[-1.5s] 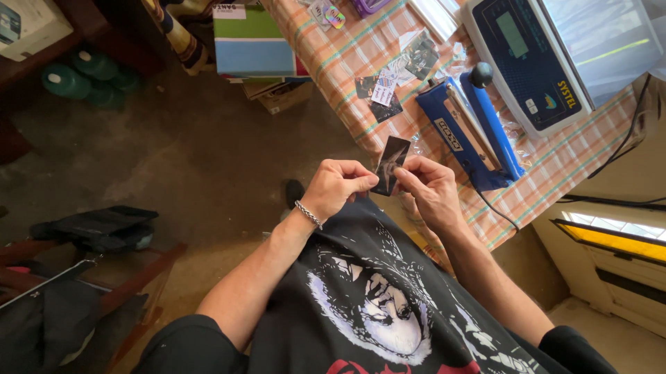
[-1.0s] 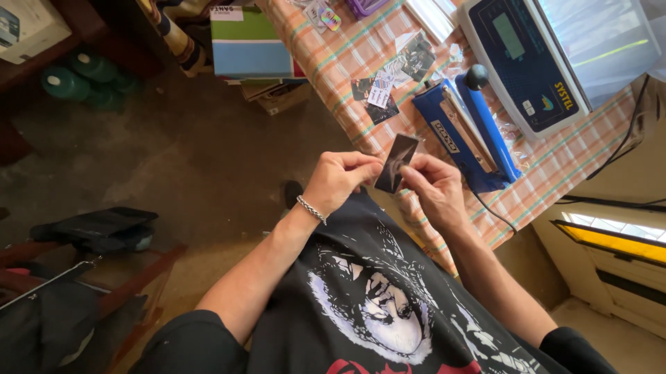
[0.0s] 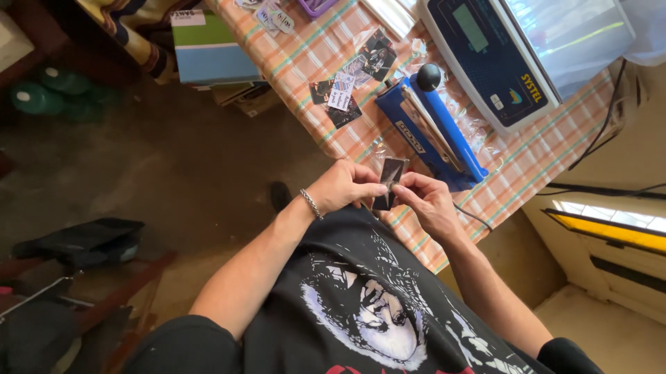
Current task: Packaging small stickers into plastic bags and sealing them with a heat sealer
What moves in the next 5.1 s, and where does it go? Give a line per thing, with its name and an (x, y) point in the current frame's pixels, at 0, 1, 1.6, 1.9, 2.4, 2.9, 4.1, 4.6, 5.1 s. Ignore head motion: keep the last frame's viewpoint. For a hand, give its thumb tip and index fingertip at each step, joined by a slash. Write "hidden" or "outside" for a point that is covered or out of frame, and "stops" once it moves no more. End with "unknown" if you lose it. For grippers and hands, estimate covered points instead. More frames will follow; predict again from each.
dark sticker in clear sleeve: (389, 183) (394, 170) (401, 172) (393, 180) (390, 180) (393, 182) (416, 137) (429, 134) (428, 135)
left hand: (386, 191)/(386, 185) (376, 163)/(376, 166) (378, 165)/(381, 165) (388, 177)/(389, 174) (384, 178)/(385, 175) (388, 182)/(389, 177) (412, 138)/(413, 144) (428, 137)/(428, 140) (427, 138)/(428, 140)
right hand: (387, 186)/(390, 192) (394, 172)/(395, 177) (404, 176)/(406, 183) (395, 186)/(399, 192) (395, 190)/(393, 188) (395, 193)/(397, 196) (419, 83)/(416, 64) (425, 86)/(424, 73) (417, 86)/(413, 75)

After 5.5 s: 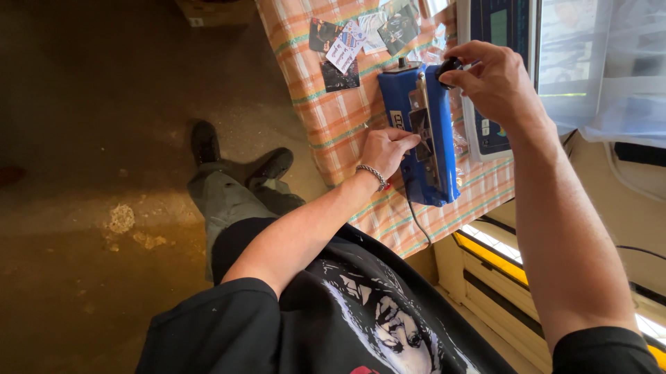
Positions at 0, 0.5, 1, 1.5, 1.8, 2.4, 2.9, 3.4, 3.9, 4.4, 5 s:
dark sticker in clear sleeve: (421, 134) (421, 134) (422, 130) (420, 129) (418, 128) (361, 148) (322, 146) (310, 149) (318, 153) (382, 181) outside
left hand: (420, 137)/(418, 138) (419, 138)/(418, 139) (419, 130)/(417, 134) (417, 124)/(413, 137) (414, 129)/(411, 143) (349, 145)/(351, 165) (309, 144)/(307, 158) (302, 146)/(299, 159) (309, 151)/(307, 162) (377, 179)/(371, 176) outside
right hand: (444, 76)/(443, 61) (441, 73)/(442, 60) (440, 73)/(440, 62) (438, 72)/(439, 63) (438, 74)/(438, 65) (443, 70)/(442, 56) (492, 68)/(506, 40) (451, 90)/(446, 83) (493, 134)/(489, 139) (378, 179)/(374, 175) (370, 82)/(371, 80)

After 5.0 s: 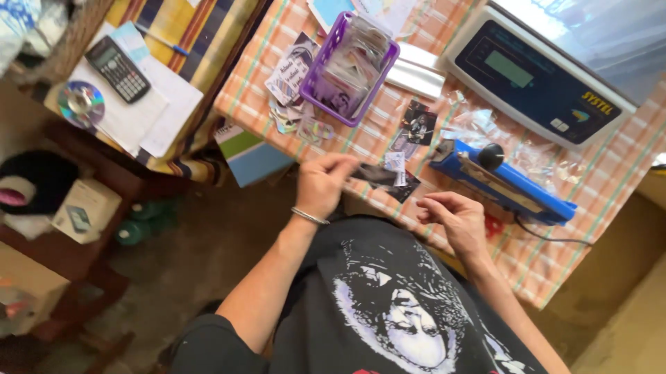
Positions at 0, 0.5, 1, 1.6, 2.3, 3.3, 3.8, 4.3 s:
dark sticker in clear sleeve: (373, 173) (313, 110) (321, 100) (373, 154) (385, 205) (379, 215) (380, 251) (387, 219)
left hand: (357, 160)/(358, 159) (301, 120)/(298, 116) (302, 109)/(293, 108) (366, 131)/(366, 119) (333, 94)/(347, 71) (398, 160)/(408, 148) (334, 123)/(349, 110) (325, 86)/(315, 82)
right hand: (423, 201)/(424, 196) (448, 264)/(443, 273) (433, 272)/(431, 279) (372, 155)/(370, 156) (381, 202)/(380, 203) (382, 222)/(377, 220) (381, 258)/(374, 256) (389, 219)/(386, 219)

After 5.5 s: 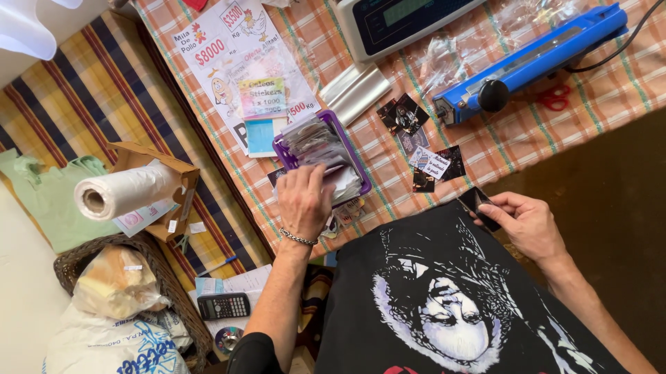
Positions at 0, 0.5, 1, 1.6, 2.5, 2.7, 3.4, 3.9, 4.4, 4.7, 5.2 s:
dark sticker in clear sleeve: (480, 207) (441, 182) (322, 162) (322, 161) (324, 159) (324, 159) (324, 159) hidden hidden hidden hidden
left hand: (332, 180)/(321, 165) (331, 183)/(328, 187) (330, 191)/(335, 189) (326, 190)/(331, 187) (322, 170)/(317, 164) (319, 176)/(320, 180) (269, 196)/(267, 198) (270, 192)/(268, 194) (271, 191)/(269, 195) stops
right hand: (481, 207)/(477, 207) (443, 186)/(439, 181) (332, 161)/(328, 160) (332, 158)/(323, 151) (378, 181)/(372, 170) (340, 173)/(326, 161) (339, 184)/(342, 180) (343, 190)/(343, 179) (343, 190)/(342, 184) (341, 191)/(342, 182) (348, 189)/(341, 182)

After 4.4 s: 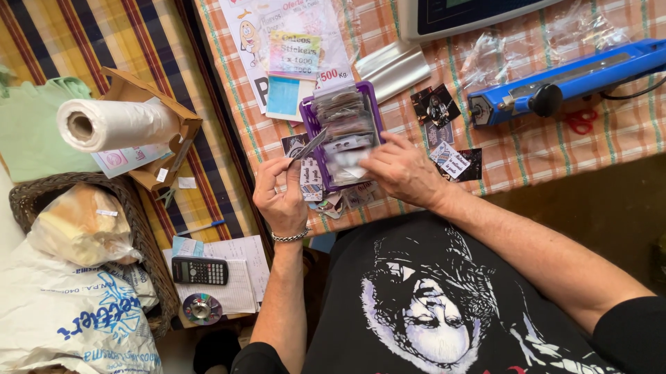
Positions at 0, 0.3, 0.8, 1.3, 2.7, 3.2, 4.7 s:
thin bunch of bagged stickers: (309, 146) (309, 147) (313, 146) (330, 151) hidden hidden hidden
white sticker with lettering: (450, 160) (450, 160) (450, 160) (450, 160) (450, 160) (445, 168) (435, 167)
left hand: (297, 158)/(294, 161) (298, 157)/(296, 162) (301, 158)/(299, 162) (305, 161)/(307, 160) (432, 161)/(426, 150) (439, 163)/(431, 148) (488, 43)/(476, 25)
right hand: (364, 172)/(364, 166) (362, 174)/(364, 165) (369, 173)/(363, 164) (366, 176)/(371, 170) (531, 224)/(526, 219) (656, 169)/(647, 167) (481, 50)/(484, 52)

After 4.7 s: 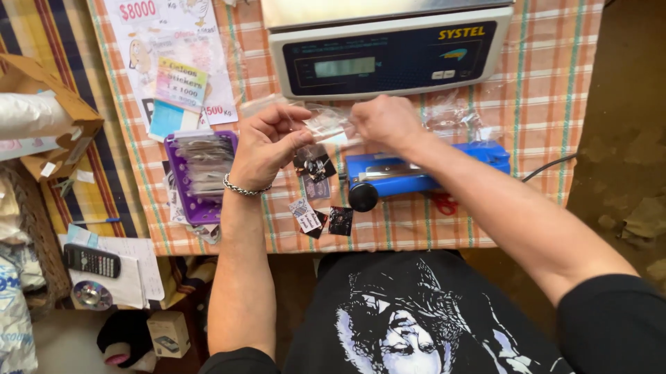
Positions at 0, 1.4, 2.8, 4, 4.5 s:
black picture sticker: (340, 220) (340, 220) (340, 220) (363, 232) (361, 224)
clear plastic bag: (331, 125) (394, 137) hidden hidden hidden
left hand: (311, 133)/(308, 112) (347, 111)/(335, 98) (293, 207)/(282, 198) (324, 144)/(319, 135) (286, 137)/(287, 140)
right hand: (352, 121)/(360, 122) (437, 157)/(438, 182) (355, 254)/(346, 224) (374, 227)/(373, 221) (395, 244)/(393, 230)

